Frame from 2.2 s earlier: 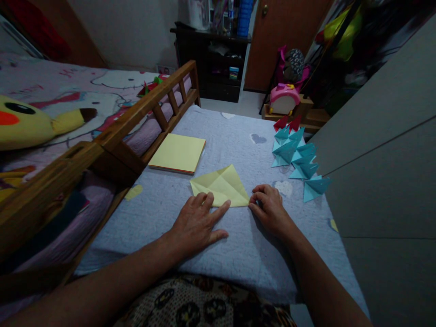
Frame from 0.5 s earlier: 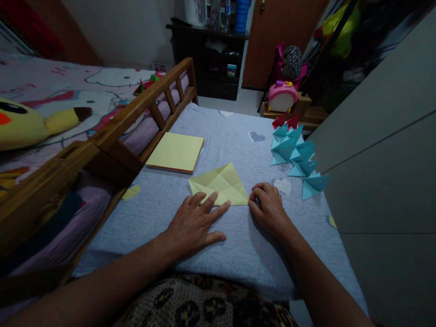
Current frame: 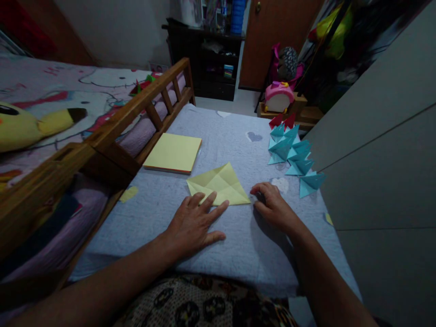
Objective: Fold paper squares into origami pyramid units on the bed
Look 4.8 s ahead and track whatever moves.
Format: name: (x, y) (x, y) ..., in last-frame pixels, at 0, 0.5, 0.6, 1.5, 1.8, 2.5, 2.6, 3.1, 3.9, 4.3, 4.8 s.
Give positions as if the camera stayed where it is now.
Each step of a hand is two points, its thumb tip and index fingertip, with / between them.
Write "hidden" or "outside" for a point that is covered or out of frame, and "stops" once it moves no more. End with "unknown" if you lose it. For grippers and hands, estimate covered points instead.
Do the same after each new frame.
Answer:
left hand: (222, 234)/(228, 203) (222, 233)/(228, 203) (222, 234)/(228, 203) (222, 232)/(228, 203) (221, 233)/(227, 203) (222, 232)/(228, 203) (222, 232)/(228, 203) (222, 233)/(229, 203) (234, 235)/(233, 207) (241, 239)/(243, 204) (244, 237)/(246, 205)
right hand: (257, 202)/(250, 196) (244, 201)/(243, 201) (245, 201)/(244, 202) (244, 200)/(248, 205) (246, 200)/(249, 204) (260, 202)/(254, 194) (258, 205)/(249, 196) (246, 207)/(239, 198) (252, 203)/(247, 202) (255, 205)/(248, 204) (255, 206)/(248, 204)

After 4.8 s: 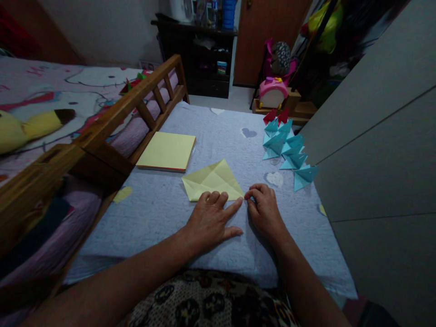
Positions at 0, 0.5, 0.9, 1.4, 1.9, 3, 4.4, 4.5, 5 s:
left hand: (241, 232)/(242, 200) (243, 232)/(243, 200) (243, 232)/(243, 199) (243, 232)/(243, 199) (243, 233)/(239, 201) (242, 233)/(239, 201) (242, 234)/(239, 201) (241, 234)/(239, 201) (235, 234)/(232, 203)
right hand: (251, 200)/(244, 199) (254, 202)/(246, 197) (253, 204)/(244, 199) (252, 203)/(243, 197) (249, 205)/(240, 198) (256, 204)/(243, 201) (260, 202)/(249, 197) (260, 201)/(249, 192) (234, 210)/(222, 197)

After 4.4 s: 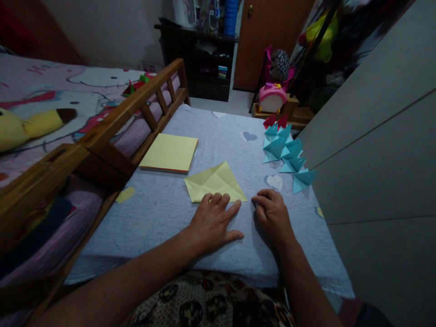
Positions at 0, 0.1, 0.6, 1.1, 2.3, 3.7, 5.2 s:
left hand: (243, 235)/(240, 203) (242, 235)/(240, 203) (235, 235)/(233, 205) (211, 238)/(217, 203) (195, 227)/(197, 206) (196, 199)/(203, 203) (218, 214)/(215, 220)
right hand: (260, 204)/(249, 199) (260, 203)/(250, 194) (236, 212)/(223, 199) (228, 213)/(219, 203) (236, 223)/(235, 203) (236, 197)/(229, 194) (245, 203)/(240, 201)

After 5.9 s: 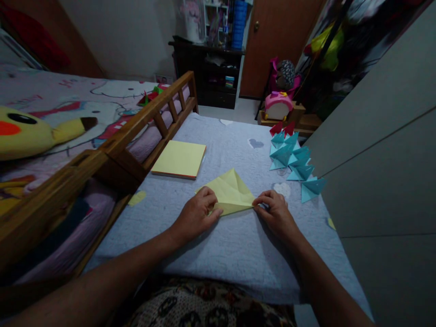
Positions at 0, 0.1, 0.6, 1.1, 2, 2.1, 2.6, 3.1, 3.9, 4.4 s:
left hand: (220, 209)/(216, 213) (219, 209)/(214, 213) (218, 210)/(221, 202) (216, 205)/(217, 196) (216, 205)/(216, 193) (216, 206)/(216, 192) (216, 205)/(215, 191) (216, 205)/(212, 186) (217, 204)/(219, 200) (225, 214)/(227, 212)

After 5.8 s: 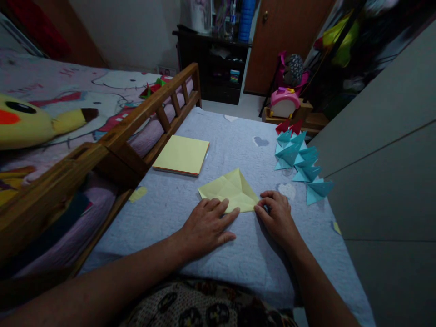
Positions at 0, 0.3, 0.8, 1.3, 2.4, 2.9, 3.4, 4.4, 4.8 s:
right hand: (258, 205)/(257, 209) (258, 206)/(257, 209) (263, 205)/(263, 208) (255, 206)/(263, 196) (273, 202)/(269, 197) (264, 207)/(261, 208) stops

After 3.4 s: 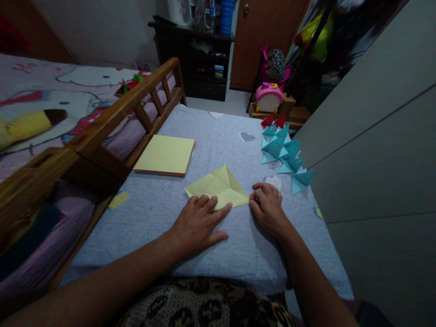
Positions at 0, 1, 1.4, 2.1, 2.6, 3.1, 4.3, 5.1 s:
right hand: (251, 201)/(250, 202) (250, 199)/(249, 203) (251, 199)/(248, 203) (250, 199)/(248, 203) (250, 200)/(249, 203) (251, 200)/(249, 203) (238, 203)/(247, 190) (249, 199)/(251, 191)

